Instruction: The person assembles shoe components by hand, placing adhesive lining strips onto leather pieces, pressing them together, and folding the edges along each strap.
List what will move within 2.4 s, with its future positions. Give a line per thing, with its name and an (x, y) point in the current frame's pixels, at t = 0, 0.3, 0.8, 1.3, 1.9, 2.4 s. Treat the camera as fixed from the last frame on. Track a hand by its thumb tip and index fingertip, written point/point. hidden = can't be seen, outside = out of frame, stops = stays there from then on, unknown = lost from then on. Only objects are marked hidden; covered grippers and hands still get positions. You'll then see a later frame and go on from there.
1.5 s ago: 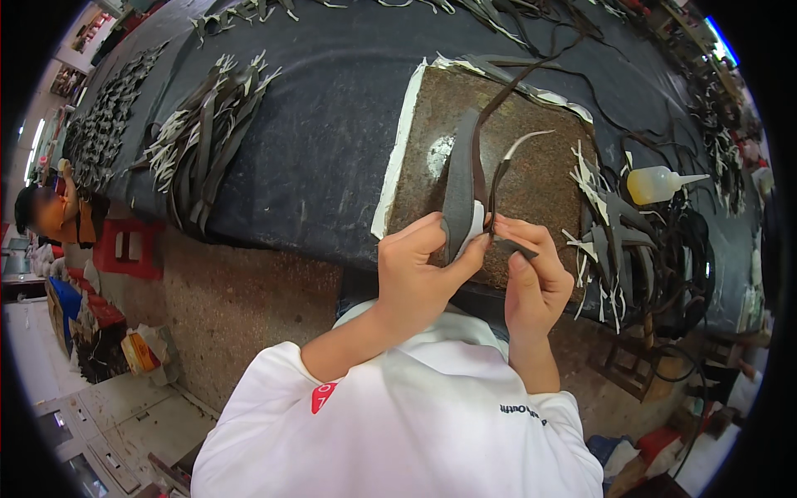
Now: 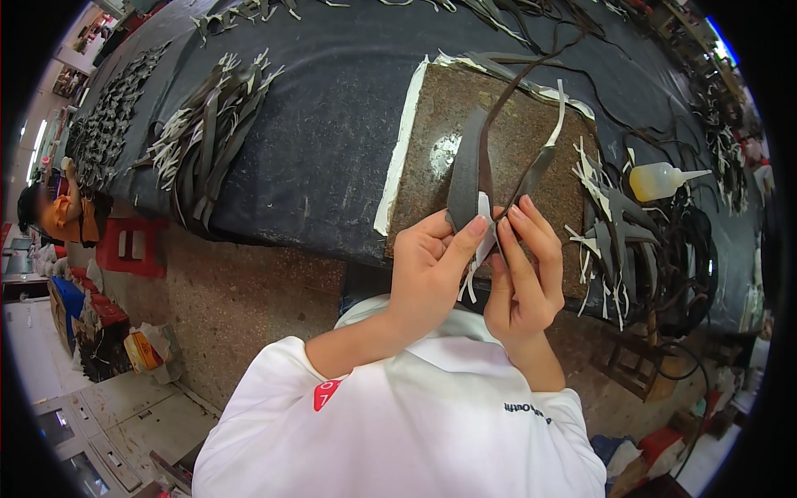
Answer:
grey leather strip with white tip: (521, 193) (522, 191) (523, 196) (521, 198) (523, 202) (517, 238)
left hand: (477, 219)/(496, 210) (477, 220)/(500, 212) (491, 236)/(501, 212) (486, 218)/(497, 210) (482, 219)/(498, 213) (469, 237)/(475, 230)

